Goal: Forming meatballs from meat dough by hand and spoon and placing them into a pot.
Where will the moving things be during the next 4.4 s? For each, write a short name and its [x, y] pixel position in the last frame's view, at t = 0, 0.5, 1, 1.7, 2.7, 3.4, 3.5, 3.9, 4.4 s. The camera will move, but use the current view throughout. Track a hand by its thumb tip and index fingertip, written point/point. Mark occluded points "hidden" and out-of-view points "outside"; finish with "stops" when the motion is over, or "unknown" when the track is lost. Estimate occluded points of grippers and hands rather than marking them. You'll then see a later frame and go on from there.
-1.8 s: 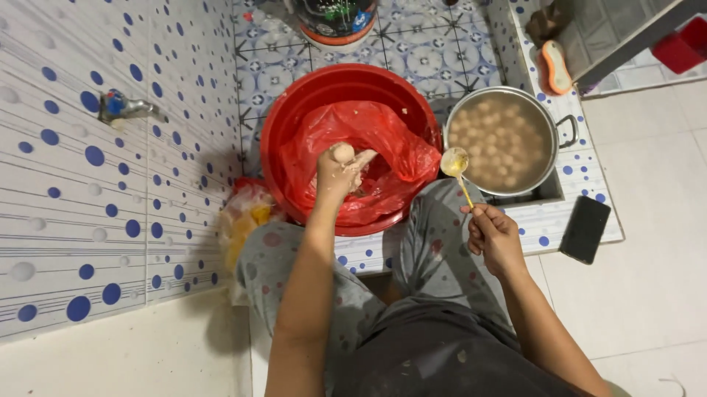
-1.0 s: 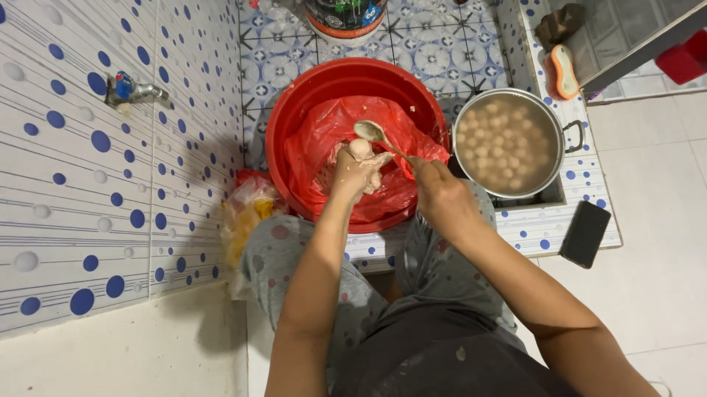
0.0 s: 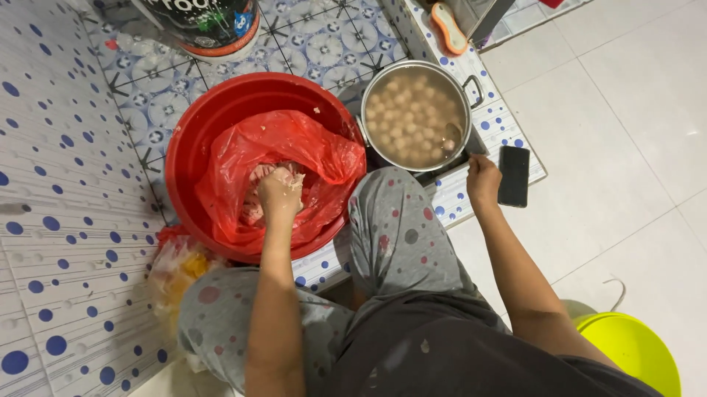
gold spoon: [457, 144] [339, 202] [342, 190] [509, 164] [374, 186] [373, 191] [372, 192] [375, 173] [306, 174]
left hand: [296, 175]/[293, 177] [313, 177]/[298, 174] [289, 166]/[291, 172] [294, 170]/[283, 182] [282, 170]/[282, 180] [277, 159]/[289, 167] [303, 166]/[294, 169] [296, 161]/[290, 175] [311, 173]/[302, 165]
right hand: [473, 157]/[471, 153] [368, 209]/[364, 209] [376, 197]/[372, 198] [511, 182]/[510, 187] [388, 211]/[385, 215] [390, 214]/[386, 215] [389, 214]/[386, 215] [393, 197]/[388, 201] [342, 192]/[334, 186]

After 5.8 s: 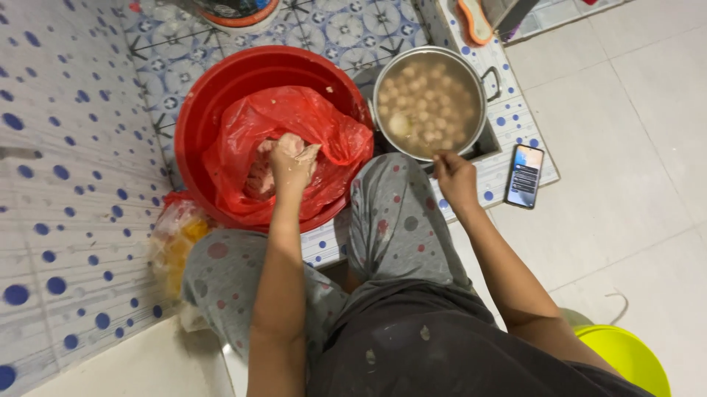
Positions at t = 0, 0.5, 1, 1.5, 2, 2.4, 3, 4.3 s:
gold spoon: [414, 140] [338, 179] [303, 189] [331, 144] [351, 159] [345, 163] [350, 156] [324, 170]
handful of pink meat dough: [294, 149] [305, 155] [277, 165] [259, 164] [285, 152] [278, 155] [285, 152] [301, 168]
round pale meatball: hidden hidden hidden hidden [285, 148] [276, 152] [285, 151] [305, 164]
left hand: [314, 145]/[303, 145] [330, 149]/[326, 149] [236, 152]/[271, 153] [246, 139]/[254, 153] [301, 142]/[291, 150] [303, 143]/[291, 144] [312, 143]/[302, 144] [314, 170]/[310, 165]
right hand: [434, 160]/[431, 157] [360, 177]/[357, 182] [342, 202]/[331, 196] [365, 169]/[356, 164] [377, 179]/[372, 173] [371, 182]/[366, 177] [376, 178]/[371, 173] [355, 183]/[349, 183]

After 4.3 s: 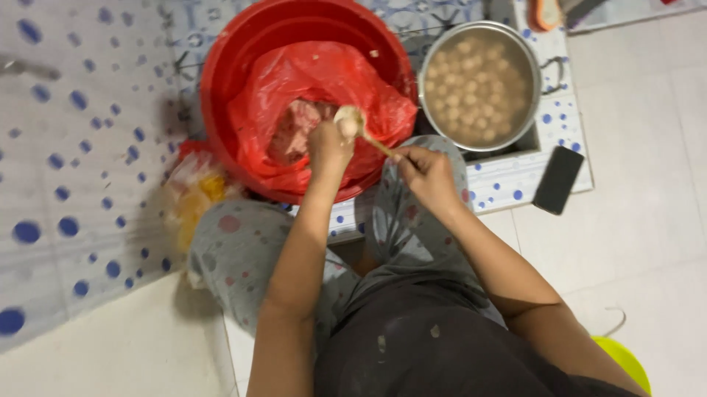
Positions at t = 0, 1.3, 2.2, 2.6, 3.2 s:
gold spoon: [367, 137] [520, 88] [511, 31] [521, 77] [490, 35]
left hand: [348, 135]/[344, 130] [348, 140]/[341, 145] [347, 135]/[336, 145] [346, 137]/[341, 142] [348, 135]/[342, 141]
right hand: [399, 156]/[392, 155] [531, 107]/[527, 107] [524, 56]/[516, 60] [530, 99]/[525, 98] [508, 58]/[503, 58]

